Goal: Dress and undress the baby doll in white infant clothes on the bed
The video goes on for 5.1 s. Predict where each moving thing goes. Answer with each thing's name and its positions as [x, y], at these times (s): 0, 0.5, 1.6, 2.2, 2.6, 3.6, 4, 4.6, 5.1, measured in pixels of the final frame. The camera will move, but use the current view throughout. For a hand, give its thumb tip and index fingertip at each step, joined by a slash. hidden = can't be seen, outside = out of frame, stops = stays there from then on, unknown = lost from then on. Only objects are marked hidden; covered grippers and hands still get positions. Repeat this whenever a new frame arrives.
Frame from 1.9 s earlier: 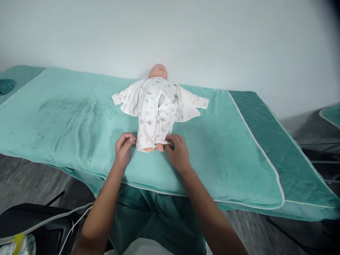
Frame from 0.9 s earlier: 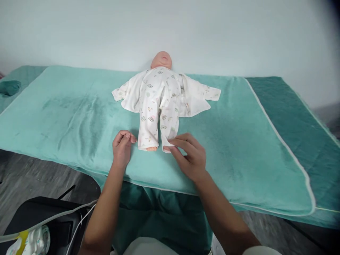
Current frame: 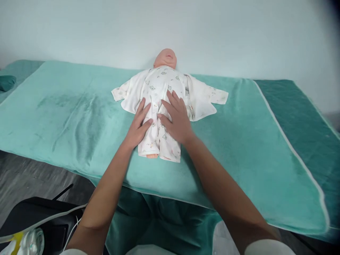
white patterned baby shirt: [165, 88] [166, 88] [166, 87] [165, 91] [164, 92] [161, 94] [159, 93] stops
left hand: [153, 120]/[152, 105] [147, 114]/[147, 112] [154, 110]/[148, 113] [138, 120]/[141, 123] [127, 105]/[121, 102] [127, 98]/[121, 101] [120, 96]/[117, 101] [137, 103]/[131, 107] [142, 110]/[141, 104]
right hand: [158, 114]/[157, 103] [179, 110]/[176, 109] [165, 119]/[165, 110] [185, 124]/[181, 124] [204, 110]/[210, 111] [152, 74]/[156, 74] unknown

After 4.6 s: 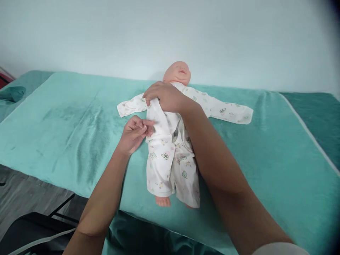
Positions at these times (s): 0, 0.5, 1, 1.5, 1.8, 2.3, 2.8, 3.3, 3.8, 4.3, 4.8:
left hand: [147, 125]/[139, 127] [152, 134]/[151, 124] [161, 132]/[163, 134] [172, 142]/[172, 136] [181, 133]/[181, 130] [175, 90]/[179, 96] unknown
right hand: [151, 103]/[149, 106] [178, 85]/[172, 87] [188, 92]/[184, 92] [179, 99]/[189, 92] [185, 93]/[189, 91] [190, 89]/[190, 91] [189, 81]/[186, 83] [184, 78]/[184, 80] [177, 87]/[182, 83] [177, 92]/[180, 82] [182, 104]/[183, 101]

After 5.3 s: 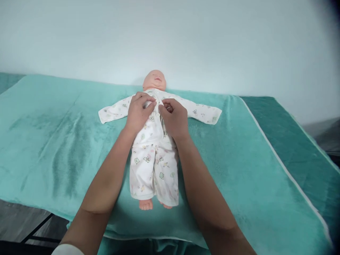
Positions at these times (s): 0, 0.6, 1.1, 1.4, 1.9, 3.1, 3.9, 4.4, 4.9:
left hand: [154, 104]/[156, 103] [154, 103]/[155, 105] [155, 105]/[156, 106] [152, 107]/[156, 101] [155, 116]/[156, 115] [158, 114]/[157, 116] [155, 121]/[155, 116] [151, 121]/[156, 118] [153, 134]/[152, 131]
right hand: [161, 107]/[160, 106] [157, 109]/[158, 104] [157, 112]/[158, 102] [159, 116]/[161, 108] [161, 119]/[162, 122] [158, 119]/[159, 116] [154, 127]/[155, 115] [162, 118]/[160, 115] [163, 119]/[162, 109]

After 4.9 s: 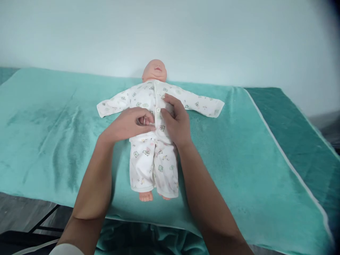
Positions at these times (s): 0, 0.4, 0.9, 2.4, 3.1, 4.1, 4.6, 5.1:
left hand: [152, 126]/[151, 124] [144, 136]/[148, 136] [125, 107]/[126, 104] [114, 147]/[118, 141] [145, 194]/[144, 189] [136, 193]/[136, 187] [138, 192]/[142, 185] [140, 192]/[152, 186]
right hand: [163, 111]/[162, 100] [160, 110]/[162, 98] [168, 108]/[168, 97] [171, 162]/[171, 152] [171, 194]/[165, 196] [149, 200]/[143, 197] [165, 197]/[153, 197] [167, 199]/[161, 195]

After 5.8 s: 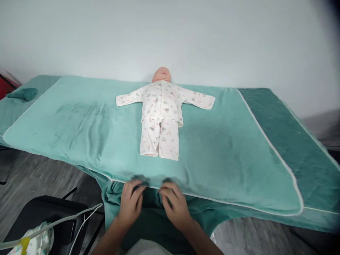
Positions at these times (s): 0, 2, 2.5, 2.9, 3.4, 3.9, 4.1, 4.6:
white patterned baby shirt: [162, 100] [162, 100] [162, 100] [162, 100] [162, 100] [162, 100] [162, 100] [162, 108]
white baby garment with teal prints: [36, 239] hidden hidden hidden [144, 128] [199, 124] [216, 122] [209, 108]
right hand: [165, 194]/[159, 194] [162, 211]/[160, 213] [153, 228]/[147, 223] unknown

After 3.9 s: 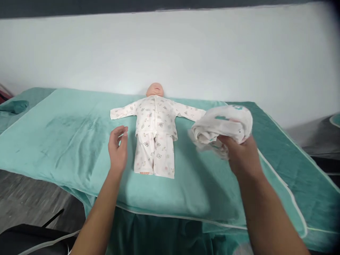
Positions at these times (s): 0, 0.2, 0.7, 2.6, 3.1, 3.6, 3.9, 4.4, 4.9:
white patterned baby shirt: [156, 115] [156, 115] [156, 121] stops
white baby garment with teal prints: [194, 141] [208, 139] [201, 128] stops
left hand: [127, 134]/[126, 128] [139, 114]/[140, 111] [154, 101]/[158, 97] unknown

